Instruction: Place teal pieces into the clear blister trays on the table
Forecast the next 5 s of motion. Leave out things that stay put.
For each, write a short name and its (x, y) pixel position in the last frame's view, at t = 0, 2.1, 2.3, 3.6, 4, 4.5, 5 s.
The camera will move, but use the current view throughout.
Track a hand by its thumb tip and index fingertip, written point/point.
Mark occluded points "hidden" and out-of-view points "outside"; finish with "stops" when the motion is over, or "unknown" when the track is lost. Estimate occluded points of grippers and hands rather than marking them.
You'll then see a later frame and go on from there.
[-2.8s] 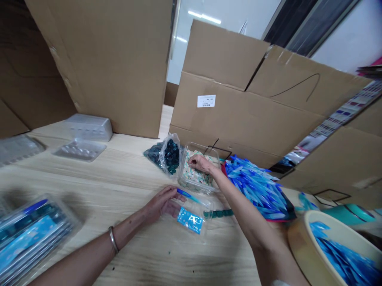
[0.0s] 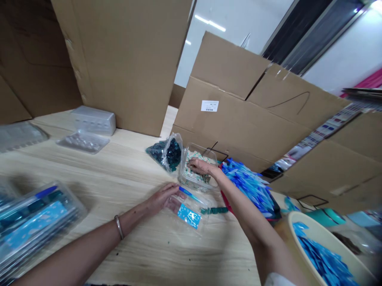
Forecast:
small bunch of pastel round pieces: hidden hidden hidden (197, 166) (198, 168) (184, 190) (180, 188)
left hand: (179, 187)/(182, 190) (179, 188)/(182, 191) (178, 187)/(182, 190) (178, 187)/(182, 189) (178, 188)/(178, 181) (181, 190)/(183, 192) (182, 194)/(183, 193)
right hand: (192, 169)/(189, 170) (195, 166)/(191, 167) (197, 168)/(191, 168) (197, 168)/(195, 168) (199, 169)/(198, 169) (187, 190)/(184, 190) (186, 194)/(184, 192)

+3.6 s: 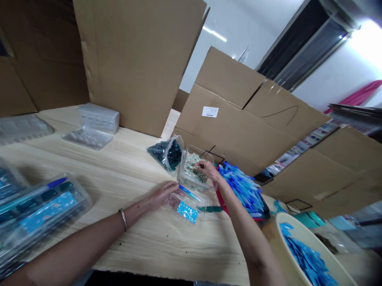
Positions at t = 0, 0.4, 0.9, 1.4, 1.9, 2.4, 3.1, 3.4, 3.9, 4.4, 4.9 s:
clear blister tray with blue pen and blue packet: (185, 206) (186, 203) (187, 203) (188, 204) (198, 197) (200, 199) (200, 207) (196, 207) (195, 209) (192, 202) (191, 202)
small bunch of pastel round pieces: (196, 167) (198, 169) (184, 188) (181, 186) (190, 183) (191, 187) (193, 189) (195, 190) (192, 190) hidden hidden
left hand: (179, 185)/(182, 187) (179, 185)/(178, 180) (182, 188)/(183, 190) (183, 191)/(183, 191) (194, 185)/(191, 185) (196, 189)/(191, 188) (197, 195)/(194, 192) (195, 192)/(192, 193) (192, 193)/(191, 190) (184, 189)/(181, 178) (185, 189)/(182, 179)
right hand: (196, 168)/(194, 168) (198, 170)/(197, 169) (188, 188)/(184, 187) (186, 191)/(184, 189) (195, 185)/(192, 184) (210, 179)/(208, 179) (195, 189)/(194, 188) (197, 191)/(196, 185) (195, 187)/(194, 188) (188, 166)/(189, 165) (187, 168)/(186, 166)

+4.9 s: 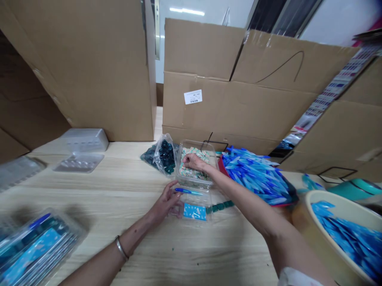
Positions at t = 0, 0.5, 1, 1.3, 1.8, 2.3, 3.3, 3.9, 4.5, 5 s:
right hand: (185, 166)/(184, 164) (190, 162)/(188, 160) (189, 170)/(187, 167) (189, 167)/(187, 165) (190, 162)/(189, 158) (188, 201)/(186, 193) (201, 164)/(199, 157) (192, 173)/(191, 168) (187, 174)/(185, 171) (186, 177)/(185, 175)

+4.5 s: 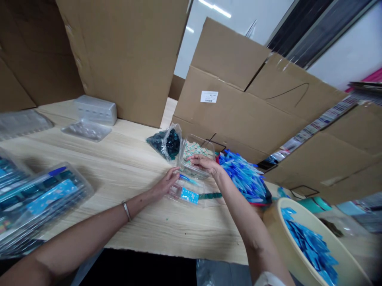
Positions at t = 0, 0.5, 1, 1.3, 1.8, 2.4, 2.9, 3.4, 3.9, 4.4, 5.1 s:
clear blister tray with blue pen and blue packet: (187, 191) (187, 190) (187, 190) (187, 188) (182, 184) stops
right hand: (190, 162)/(188, 159) (189, 165)/(187, 163) (189, 166)/(186, 164) (193, 159)/(193, 155) (178, 187)/(180, 187) (179, 189)/(179, 187) (179, 190)/(176, 188) (177, 188)/(175, 193) (176, 192)/(174, 191) (176, 191)/(174, 188) (176, 192)/(174, 188)

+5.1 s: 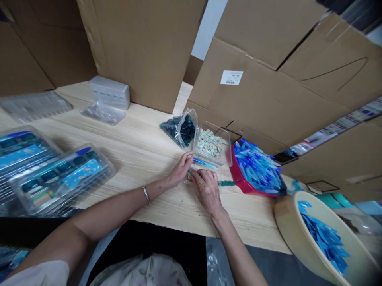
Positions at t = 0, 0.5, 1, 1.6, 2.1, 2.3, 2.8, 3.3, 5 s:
clear blister tray with blue pen and blue packet: (199, 168) (199, 168) (199, 168) (199, 167) (204, 177) (203, 179) (195, 172) (179, 192) (68, 173)
row of teal pieces: (226, 184) (226, 184) (226, 184) (226, 184) (226, 184) (226, 184) (223, 190) (247, 193) (65, 165)
small bunch of pastel round pieces: (190, 176) hidden hidden hidden (190, 176) (190, 176) (180, 172) (164, 194) hidden
stack of filled blister trays: (64, 180) (64, 180) (64, 180) (64, 180) (64, 180) (64, 180) (64, 180) (64, 180) (78, 176)
left hand: (192, 157)/(195, 153) (193, 158)/(196, 152) (193, 157)/(195, 152) (193, 156)/(195, 151) (197, 161)/(197, 154) (199, 162)/(199, 157) (190, 160)/(188, 151) (169, 177)/(168, 168) (5, 184)/outside
right hand: (193, 178)/(190, 173) (192, 176)/(189, 175) (193, 175)/(191, 174) (193, 180)/(186, 177) (219, 144)/(215, 140) (237, 175)/(232, 165) (227, 200)/(222, 189) (247, 196)/(244, 181) (86, 157)/(91, 148)

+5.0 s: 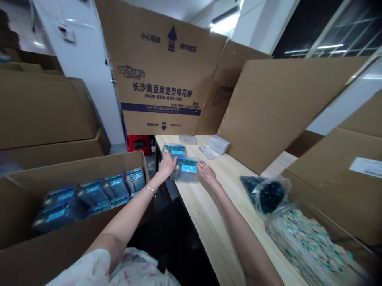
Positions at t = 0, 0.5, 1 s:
clear blister tray with blue pen and blue packet: (187, 165) (185, 167) (179, 174)
row of teal pieces: (188, 162) (185, 162) (180, 170)
stack of filled blister trays: (186, 170) (187, 171) (181, 179)
right hand: (196, 163)/(198, 162) (197, 164)/(193, 166) (191, 171)/(187, 172)

